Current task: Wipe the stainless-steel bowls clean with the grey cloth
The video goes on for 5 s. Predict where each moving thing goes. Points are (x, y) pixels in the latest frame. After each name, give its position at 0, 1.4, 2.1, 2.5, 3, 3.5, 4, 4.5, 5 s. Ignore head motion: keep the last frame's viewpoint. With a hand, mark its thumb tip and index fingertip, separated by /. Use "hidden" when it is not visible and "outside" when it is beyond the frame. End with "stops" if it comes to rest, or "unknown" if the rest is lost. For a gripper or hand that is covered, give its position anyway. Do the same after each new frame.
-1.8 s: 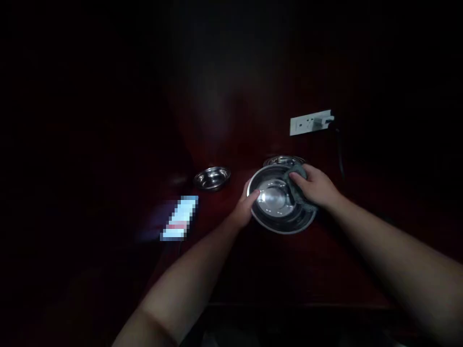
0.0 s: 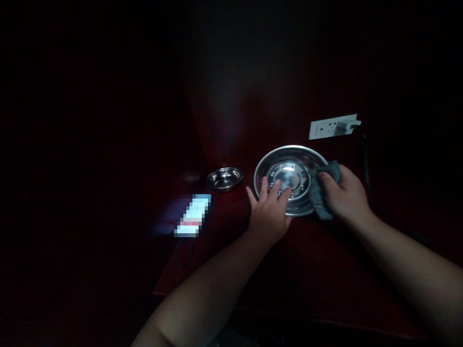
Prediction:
large stainless-steel bowl: (291, 180) (295, 193) (288, 202) (291, 206) (293, 209) (294, 211) stops
grey cloth: (323, 188) (318, 177) (306, 184) (301, 187) (297, 187) stops
left hand: (293, 217)/(296, 190) (279, 198)/(282, 215) (259, 186)/(269, 191) (261, 188)/(271, 193) (262, 189)/(272, 193) (264, 191)/(274, 194) (268, 189)/(276, 193) stops
right hand: (321, 173)/(320, 177) (320, 174)/(311, 171) (306, 181)/(302, 176) (300, 186)/(296, 178) (297, 190)/(294, 176) (295, 193)/(293, 180) stops

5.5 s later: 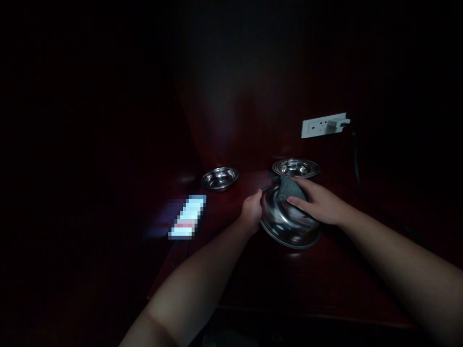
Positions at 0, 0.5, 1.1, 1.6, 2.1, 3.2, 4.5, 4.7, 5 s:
large stainless-steel bowl: (290, 215) (290, 215) (288, 213) (286, 211) (282, 208) (258, 184) (257, 191) (258, 191) (262, 187)
grey cloth: (290, 190) (290, 189) (292, 190) (292, 189) (291, 188) (273, 185) (271, 201) (274, 199) (278, 193)
left hand: (263, 189)/(269, 195) (260, 188)/(269, 193) (258, 186)/(268, 192) (257, 185)/(264, 192) (253, 185)/(261, 191) (228, 182)/(242, 173) (236, 181)/(255, 176) (239, 181)/(259, 176) (250, 181)/(270, 176)
right hand: (287, 198)/(282, 181) (289, 198)/(282, 180) (294, 188)/(284, 176) (293, 188)/(286, 175) (294, 185)/(286, 173) (276, 208)/(278, 171) (273, 217)/(265, 183) (274, 219)/(268, 180) (276, 213)/(277, 172)

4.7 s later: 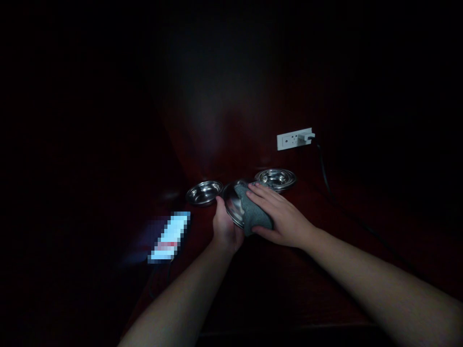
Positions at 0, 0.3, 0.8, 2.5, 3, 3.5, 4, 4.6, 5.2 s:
large stainless-steel bowl: (239, 204) (242, 201) (256, 195) (264, 198) (234, 190) (236, 194) (237, 196) (244, 191) (256, 191)
grey cloth: (253, 211) (256, 206) (273, 195) (281, 222) (248, 192) (252, 200) (258, 200) (259, 197) (271, 188)
left hand: (221, 196)/(240, 189) (230, 196)/(249, 189) (285, 242)/(283, 217) (267, 229)/(279, 214) (251, 227)/(254, 195) (245, 221)/(254, 198) (250, 217)/(250, 196) (256, 221)/(264, 201) (263, 223)/(275, 213)
right hand: (255, 231)/(246, 193) (255, 225)/(253, 186) (273, 216)/(272, 173) (272, 189)/(263, 195) (255, 203)/(247, 176) (251, 225)/(254, 183) (262, 216)/(256, 184) (259, 213)/(257, 182) (266, 211)/(270, 173)

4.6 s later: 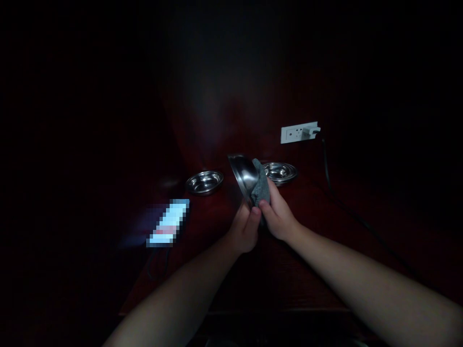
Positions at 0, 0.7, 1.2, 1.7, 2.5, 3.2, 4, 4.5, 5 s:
large stainless-steel bowl: (245, 179) (258, 180) (266, 188) (259, 185) (245, 173) (261, 189) (260, 189) (253, 185) (256, 183)
grey cloth: (260, 185) (274, 177) (279, 177) (274, 180) (263, 185) (276, 175) (281, 181) (271, 193) (271, 191)
left hand: (256, 209)/(265, 191) (263, 211)/(275, 202) (255, 212)/(261, 220) (251, 209)/(261, 213) (245, 195)/(253, 189) (252, 203)/(254, 215) (250, 208)/(253, 218) (245, 201)/(256, 203) (246, 201)/(256, 205)
right hand: (260, 201)/(259, 171) (267, 199)/(273, 162) (283, 176)/(272, 166) unknown

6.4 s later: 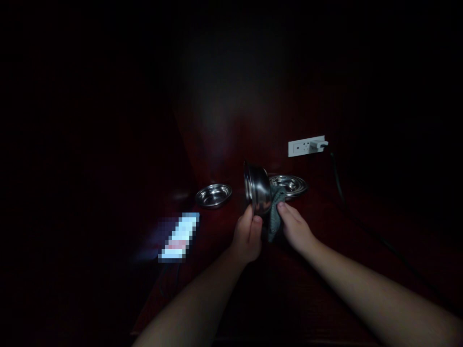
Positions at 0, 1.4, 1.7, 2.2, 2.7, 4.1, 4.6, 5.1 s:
large stainless-steel bowl: (258, 189) (277, 207) (277, 208) (262, 200) (252, 196) (262, 200) (267, 196) (269, 201)
grey cloth: (275, 211) (296, 188) (293, 188) (273, 202) (267, 204) (279, 206) (281, 207) (287, 198)
left hand: (260, 217)/(271, 205) (262, 222)/(272, 232) (266, 225)/(276, 232) (264, 223)/(276, 217) (262, 219)/(265, 208) (291, 263)/(280, 206) (285, 248)/(284, 211) (282, 246)/(294, 220)
right hand: (277, 203)/(263, 203) (303, 192)/(290, 194) (297, 202)/(285, 188) (272, 226)/(275, 184) (261, 229)/(268, 188) (270, 231)/(281, 186) (270, 222)/(281, 184) (283, 203)/(278, 185)

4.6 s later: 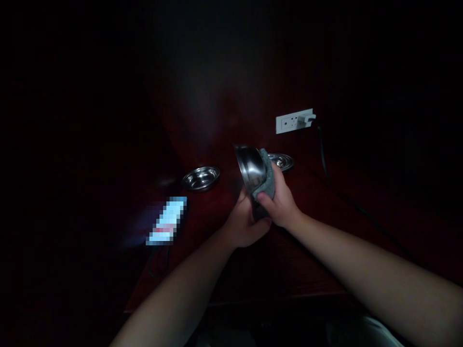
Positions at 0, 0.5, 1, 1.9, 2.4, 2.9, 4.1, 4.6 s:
large stainless-steel bowl: (252, 172) (255, 177) (251, 174) (248, 179) (248, 178) (249, 182) (252, 183) (248, 183)
grey cloth: (266, 181) (272, 172) (270, 171) (269, 173) (268, 176) (271, 176) hidden (270, 178)
left hand: (271, 221)/(269, 186) (268, 220)/(280, 194) (272, 217)/(276, 198) (275, 215)/(273, 185) (269, 213)/(274, 201) (269, 220)/(277, 195) (276, 218)/(281, 190) (284, 223)/(278, 181)
right hand: (255, 197)/(266, 158) (268, 178)/(264, 160) (265, 188)/(260, 159) (267, 185)/(259, 165) (274, 174)/(262, 160) (276, 171)/(262, 169) unknown

